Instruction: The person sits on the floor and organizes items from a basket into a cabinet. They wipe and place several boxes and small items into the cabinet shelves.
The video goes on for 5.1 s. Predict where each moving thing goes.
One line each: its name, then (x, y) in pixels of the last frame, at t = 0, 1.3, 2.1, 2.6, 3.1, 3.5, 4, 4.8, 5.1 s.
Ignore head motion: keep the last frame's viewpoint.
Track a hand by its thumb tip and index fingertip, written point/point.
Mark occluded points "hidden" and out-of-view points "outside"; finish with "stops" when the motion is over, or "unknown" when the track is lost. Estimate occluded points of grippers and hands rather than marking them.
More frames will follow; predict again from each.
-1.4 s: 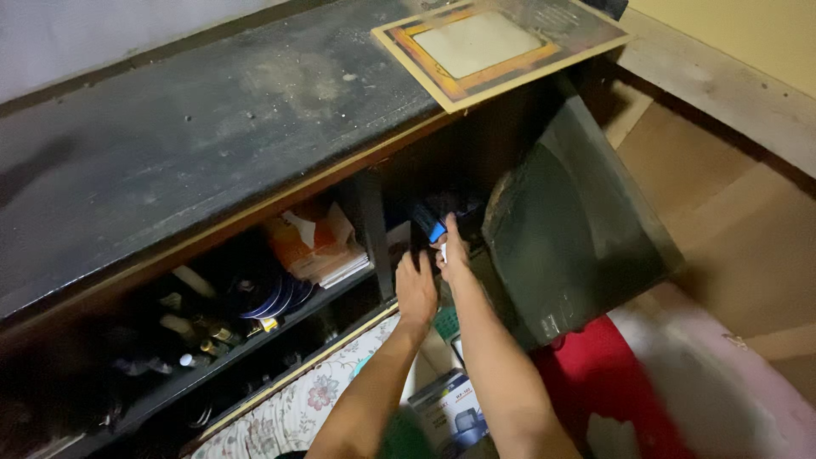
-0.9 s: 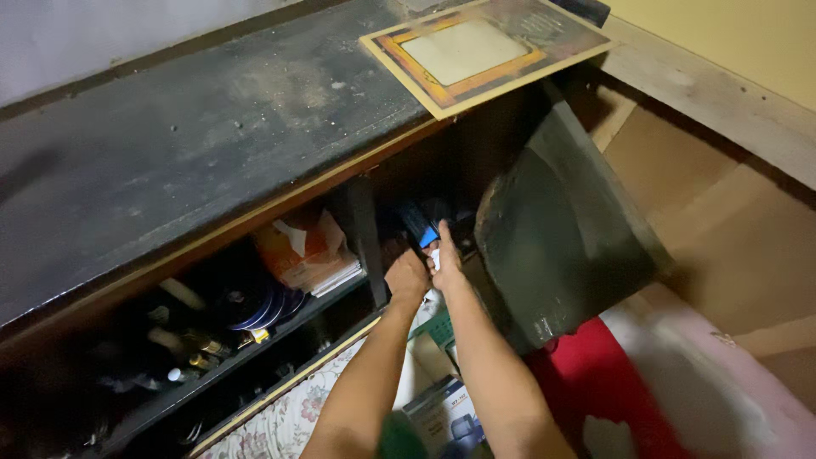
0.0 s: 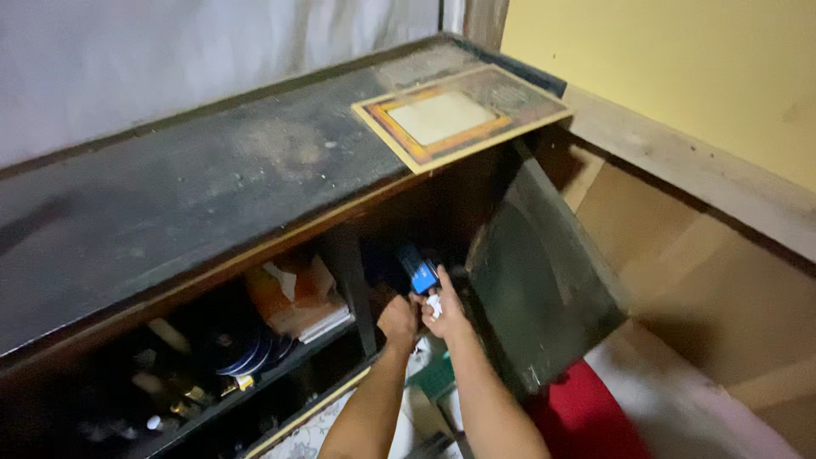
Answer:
blue and black box: (420, 272) (404, 327) (413, 312) (415, 302) (422, 294) stops
left hand: (415, 295)/(393, 294) (424, 361)/(393, 334) (428, 334)/(396, 313) (427, 310)/(400, 305) (425, 309)/(408, 289) (437, 321)/(426, 296) (415, 325)/(390, 304) (422, 345)/(403, 304) (412, 328)/(388, 301)
right hand: (442, 266)/(427, 288) (411, 278)/(412, 291) (414, 294)/(432, 317) (416, 296)/(428, 319) (431, 291)/(432, 302) (418, 283)/(439, 270) (420, 281)/(430, 277) (431, 287)/(438, 282) (438, 285)/(441, 286)

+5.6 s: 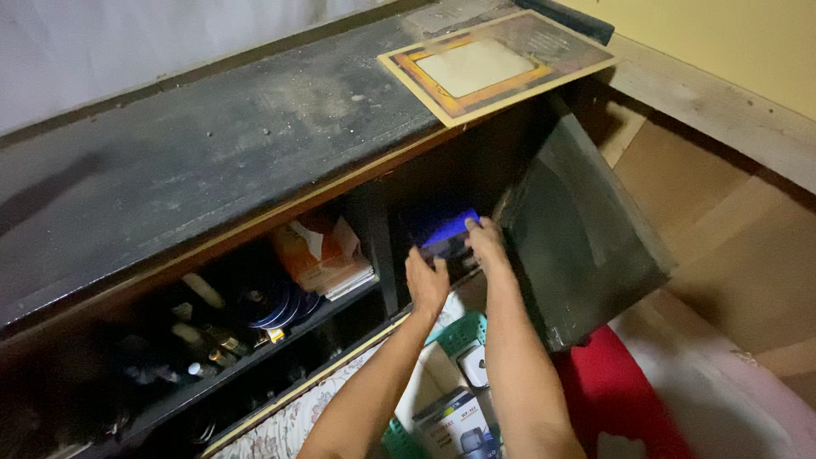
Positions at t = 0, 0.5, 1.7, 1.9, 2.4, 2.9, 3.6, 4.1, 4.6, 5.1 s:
blue and black box: (447, 235) (424, 229) (417, 218) (412, 222) (412, 222) (412, 222) (412, 222) hidden hidden hidden
white Sony box: (433, 376) (433, 376) (433, 376) (433, 376) (433, 376) (428, 378) (423, 386) (432, 373) (422, 361) (408, 384)
left hand: (439, 259)/(416, 247) (431, 255)/(418, 257) (431, 244)/(425, 257) (430, 247)/(419, 244) (440, 309)/(436, 311) (414, 376)/(409, 376) (410, 383)/(392, 384) (413, 383)/(394, 382) (404, 350)/(409, 334) (398, 364)/(404, 338)
right hand: (470, 221)/(476, 220) (437, 228)/(447, 216) (435, 236)/(406, 222) (435, 236)/(412, 227) (456, 301)/(460, 302) (440, 366)/(455, 367) (448, 367)/(451, 350) (461, 346)/(455, 330) (464, 304)/(462, 307) (446, 296)/(451, 285)

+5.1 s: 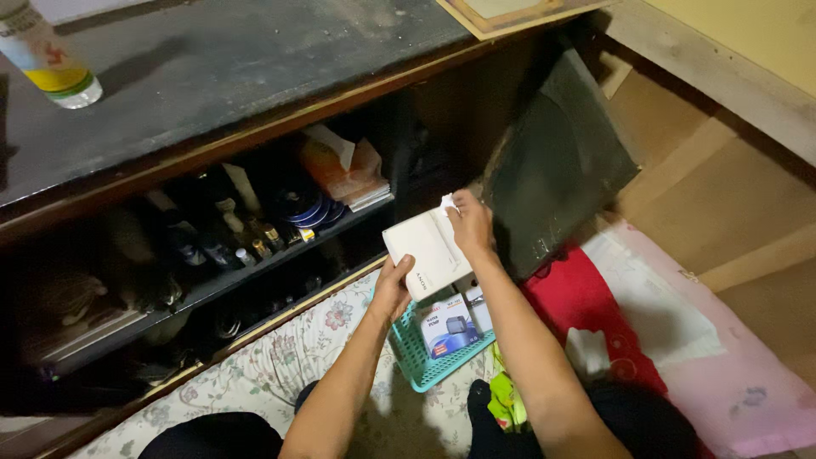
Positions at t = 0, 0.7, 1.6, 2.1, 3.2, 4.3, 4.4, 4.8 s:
white Sony box: (427, 252) (407, 229) (407, 226) (414, 224) (436, 262) (437, 229) (436, 229) (426, 234)
crumpled white tissue: (447, 201) (396, 237) (432, 234) (423, 265) (427, 233) (500, 219) (487, 226) (430, 283)
left hand: (409, 257)/(412, 240) (384, 242)/(387, 225) (382, 239)/(385, 221) (386, 235)/(389, 220) (436, 276)/(428, 253) (409, 241)/(418, 233) (411, 242)/(415, 231) (399, 245)/(410, 237)
right hand: (448, 207)/(453, 198) (394, 245)/(390, 234) (426, 241)/(427, 229) (417, 265)/(420, 258) (424, 238)/(429, 232) (497, 217)/(499, 220) (479, 226)/(484, 228) (429, 278)/(432, 277)

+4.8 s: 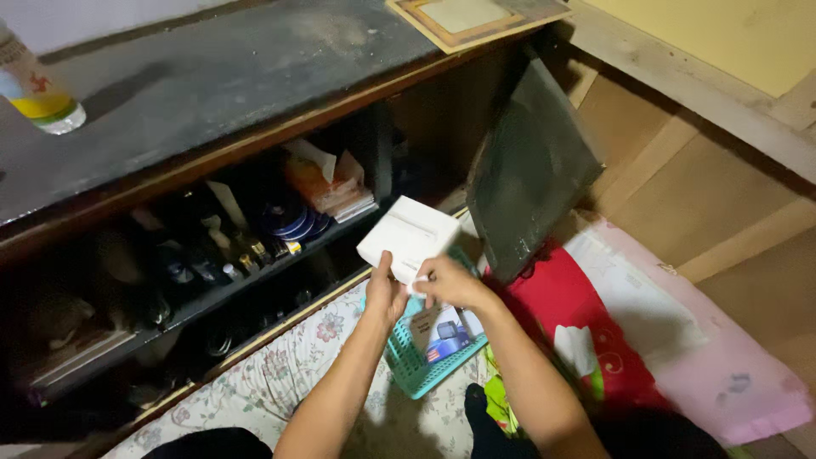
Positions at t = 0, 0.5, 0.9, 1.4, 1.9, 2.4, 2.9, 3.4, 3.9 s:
white Sony box: (408, 238) (432, 263) (432, 238) (451, 192) (442, 139) (441, 145) (436, 156) stops
crumpled white tissue: (417, 287) (442, 259) (489, 282) (465, 240) (441, 182) hidden hidden hidden hidden
left hand: (386, 252)/(396, 245) (416, 260)/(414, 257) (409, 243)/(407, 239) (433, 207)/(433, 207) (435, 181)/(427, 172) (444, 176)/(440, 170) (451, 185)/(439, 174) (449, 191)/(438, 178) (440, 193)/(435, 187)
right hand: (416, 283)/(419, 281) (438, 262)/(434, 258) (472, 259)/(473, 272) (459, 217)/(458, 225) (443, 157)/(444, 164) (436, 161)/(443, 161) (436, 168)/(444, 166) (436, 172)/(444, 168) (438, 177)/(445, 175)

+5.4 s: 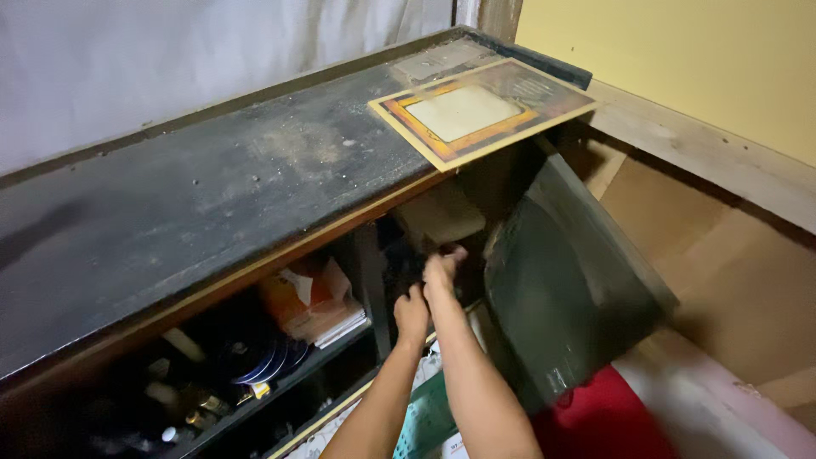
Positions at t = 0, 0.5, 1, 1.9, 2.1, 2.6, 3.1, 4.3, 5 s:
white Sony box: (439, 217) (395, 251) (388, 245) (394, 262) (401, 288) (414, 352) (400, 339) (392, 438) (392, 438)
blue and white water pump box: outside outside outside outside outside outside outside outside (441, 400)
left hand: (415, 283)/(414, 296) (394, 306)/(410, 306) (394, 308)/(412, 312) (406, 314)/(412, 310) (411, 328)/(420, 327) (413, 348)/(417, 352) (404, 353)/(402, 355) outside (425, 429)/(399, 407)
right hand: (435, 249)/(446, 241) (392, 266)/(400, 253) (391, 260)/(395, 256) (428, 258)/(444, 257) (446, 274)/(465, 270) (444, 321)/(453, 325) (430, 337)/(429, 331) outside (464, 395)/(465, 390)

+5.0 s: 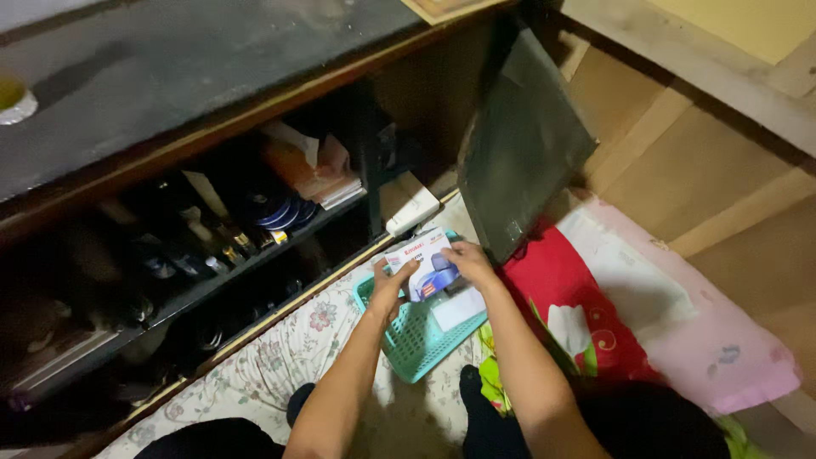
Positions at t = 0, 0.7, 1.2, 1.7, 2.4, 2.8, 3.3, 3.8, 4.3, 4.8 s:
blue and white water pump box: (423, 264) (412, 233) (402, 225) (399, 239) (406, 258) (406, 237) (407, 243) (384, 237) (415, 232) (443, 202)
crumpled white tissue: hidden (408, 241) (435, 229) (442, 218) (420, 226) (447, 223) (447, 214) (452, 243) (475, 266) hidden
left hand: (413, 266)/(390, 260) (402, 244)/(392, 234) (387, 236)/(376, 229) (393, 253)/(374, 231) (419, 281)/(396, 239) (409, 266)/(380, 230) (376, 242)/(381, 228) (351, 237)/(368, 239) (382, 220)/(399, 217) (415, 202)/(412, 183)
right hand: (443, 251)/(444, 250) (407, 232)/(407, 223) (440, 227)/(433, 219) (441, 216)/(442, 206) (415, 227)/(416, 218) (439, 223)/(440, 217) (446, 215)/(443, 211) (458, 236)/(454, 234) (458, 238)/(453, 236) (461, 239)/(484, 191)

